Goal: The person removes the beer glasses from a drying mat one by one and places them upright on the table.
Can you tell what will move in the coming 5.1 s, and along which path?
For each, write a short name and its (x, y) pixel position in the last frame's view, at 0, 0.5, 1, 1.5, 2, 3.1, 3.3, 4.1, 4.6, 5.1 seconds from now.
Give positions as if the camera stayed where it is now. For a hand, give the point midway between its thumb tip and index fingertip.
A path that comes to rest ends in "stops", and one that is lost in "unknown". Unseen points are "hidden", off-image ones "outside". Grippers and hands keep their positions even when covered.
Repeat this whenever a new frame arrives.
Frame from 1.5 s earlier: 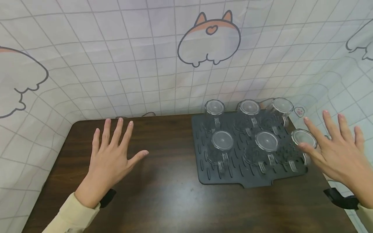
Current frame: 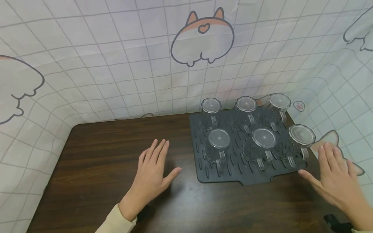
left hand: (175, 153) (189, 158) (200, 161) (214, 165) (219, 163) (224, 163) (226, 164) (224, 162) stops
right hand: (305, 156) (296, 157) (291, 161) (289, 164) (288, 164) (288, 162) stops

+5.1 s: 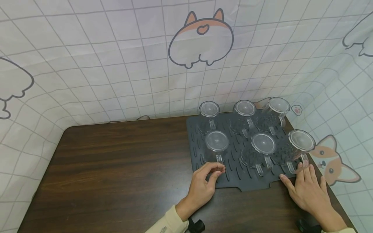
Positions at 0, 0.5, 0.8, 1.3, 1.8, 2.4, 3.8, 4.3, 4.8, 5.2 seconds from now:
clear beer glass with handle: (214, 148) (215, 148) (213, 148) (210, 146) (213, 143) (215, 144) (213, 151) (210, 154) (208, 155) (208, 158)
left hand: (221, 167) (221, 168) (220, 168) (216, 166) (213, 165) (212, 165) (214, 173) (214, 176) (211, 178) (211, 181)
right hand: (287, 166) (287, 166) (287, 167) (302, 164) (320, 148) (301, 136) (239, 140) (227, 147) (224, 150) (222, 151)

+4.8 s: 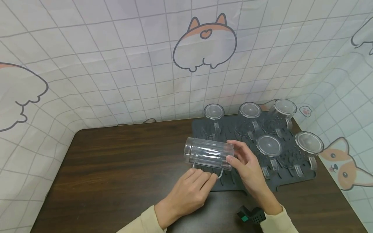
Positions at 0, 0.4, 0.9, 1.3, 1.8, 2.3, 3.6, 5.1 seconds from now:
clear beer glass with handle: (209, 153) (208, 155) (207, 158) (207, 158) (207, 151) (208, 146) (207, 145) (203, 147)
left hand: (211, 174) (211, 177) (210, 180) (208, 179) (188, 172) (189, 165) (189, 159) (185, 159)
right hand: (225, 149) (224, 149) (222, 152) (223, 151) (224, 145) (225, 140) (224, 141) (219, 143)

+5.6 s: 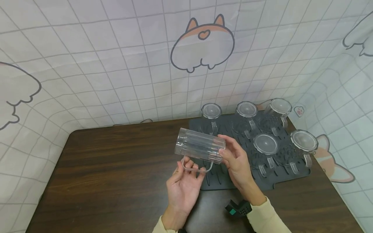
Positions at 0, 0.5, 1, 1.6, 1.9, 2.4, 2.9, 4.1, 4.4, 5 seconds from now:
clear beer glass with handle: (200, 146) (197, 144) (192, 138) (183, 132) (182, 130) (176, 128) (174, 126) (173, 123) stops
left hand: (183, 158) (179, 157) (174, 154) (173, 149) (176, 147) (175, 144) (175, 140) (176, 133) (177, 133) (180, 131)
right hand: (217, 141) (230, 132) (258, 126) (297, 131) (303, 133) (307, 145) (304, 157) (289, 170) (290, 168) (290, 167)

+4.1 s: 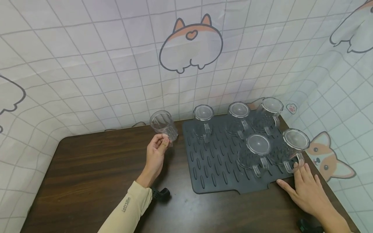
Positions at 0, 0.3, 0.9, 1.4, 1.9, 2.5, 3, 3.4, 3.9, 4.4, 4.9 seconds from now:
left hand: (169, 137) (170, 136) (173, 134) (167, 134) (162, 133) (168, 134) (182, 140) (204, 153) (234, 167) (251, 171) (260, 170)

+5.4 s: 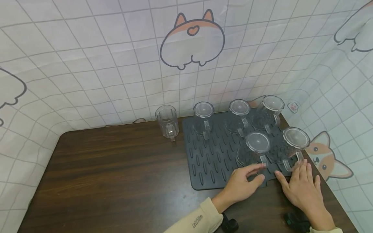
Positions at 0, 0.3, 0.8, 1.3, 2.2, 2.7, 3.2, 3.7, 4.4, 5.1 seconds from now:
clear beer glass with handle: (253, 150) (253, 150) (250, 147) (249, 147) (250, 151) (250, 156) (239, 151) (237, 150) (231, 152) (221, 149)
left hand: (262, 167) (265, 167) (262, 163) (259, 165) (251, 173) (245, 179) (236, 174) (228, 171) (215, 171) (215, 172)

